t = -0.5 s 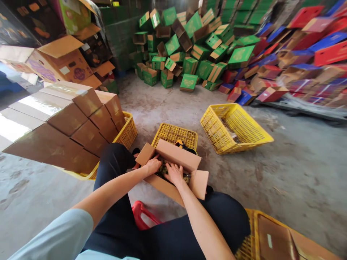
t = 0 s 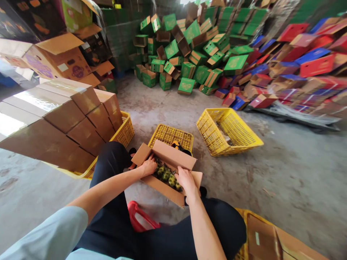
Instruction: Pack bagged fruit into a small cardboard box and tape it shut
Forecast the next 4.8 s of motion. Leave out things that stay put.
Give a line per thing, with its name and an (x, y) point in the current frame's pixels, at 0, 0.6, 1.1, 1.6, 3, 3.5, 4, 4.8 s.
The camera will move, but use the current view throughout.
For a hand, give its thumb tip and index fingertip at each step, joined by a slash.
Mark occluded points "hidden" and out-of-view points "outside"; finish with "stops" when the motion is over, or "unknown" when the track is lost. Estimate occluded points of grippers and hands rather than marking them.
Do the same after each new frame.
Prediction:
bagged green fruit: (166, 176) (165, 171) (165, 172) (164, 172) (157, 168) (165, 179) (165, 174) (153, 164)
left hand: (155, 169)/(158, 166) (160, 172)/(164, 164) (159, 172)/(162, 165) (159, 174)/(164, 165) (173, 178)/(174, 174) (157, 170)/(162, 169) (159, 172)/(160, 168) (137, 161)/(125, 152)
right hand: (176, 173)/(176, 168) (169, 179)/(172, 170) (169, 178)/(170, 173) (168, 180)/(171, 169) (176, 183)/(176, 171) (173, 184)/(169, 177) (175, 170)/(173, 164) (194, 173)/(198, 171)

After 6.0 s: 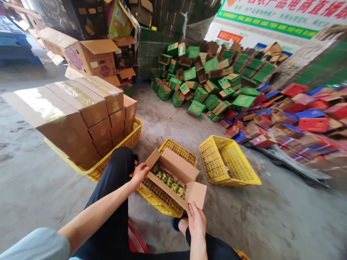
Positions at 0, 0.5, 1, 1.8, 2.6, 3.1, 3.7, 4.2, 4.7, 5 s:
left hand: (151, 166)/(150, 166) (151, 168)/(153, 167) (148, 171)/(154, 169) (154, 175)/(156, 174) (154, 176)/(158, 170) (160, 184)/(161, 179) stops
right hand: (190, 201)/(193, 203) (190, 200)/(193, 203) (191, 199)/(192, 202) (190, 199)/(191, 200) (189, 197)/(190, 195) (189, 197)/(190, 195) (189, 197)/(191, 193) (185, 197)/(188, 192) stops

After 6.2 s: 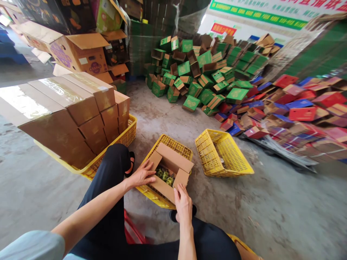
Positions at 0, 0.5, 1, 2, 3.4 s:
left hand: (155, 180)/(156, 172) (154, 172)/(156, 170) (152, 164)/(154, 165) (151, 165)/(147, 153) (148, 165)/(149, 160)
right hand: (176, 189)/(176, 184) (185, 197)/(180, 187) (182, 198)/(181, 186) (183, 190)/(183, 187) (182, 188)/(187, 181)

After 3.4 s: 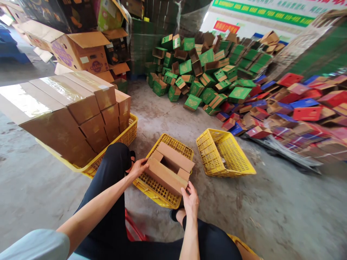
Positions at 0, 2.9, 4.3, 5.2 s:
left hand: (149, 165)/(149, 159) (151, 166)/(150, 160) (150, 166)/(153, 156) (154, 160)/(154, 157)
right hand: (183, 187)/(188, 181) (188, 178)/(188, 176) (186, 179)/(188, 178) (191, 180)/(192, 179)

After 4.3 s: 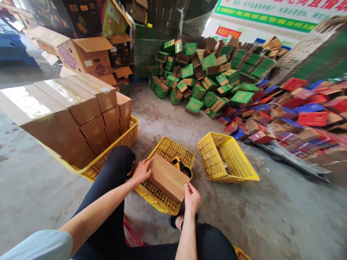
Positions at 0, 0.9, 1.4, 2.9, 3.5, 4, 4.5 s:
small brown cardboard box: (169, 178) (168, 177) (167, 177) (169, 176) (169, 176) (167, 180) (164, 186)
left hand: (149, 169)/(152, 159) (153, 163)/(153, 160) (155, 164)/(154, 157) (159, 164)/(154, 160) (160, 165)/(156, 161) (159, 165)/(156, 162) (156, 166)/(155, 166)

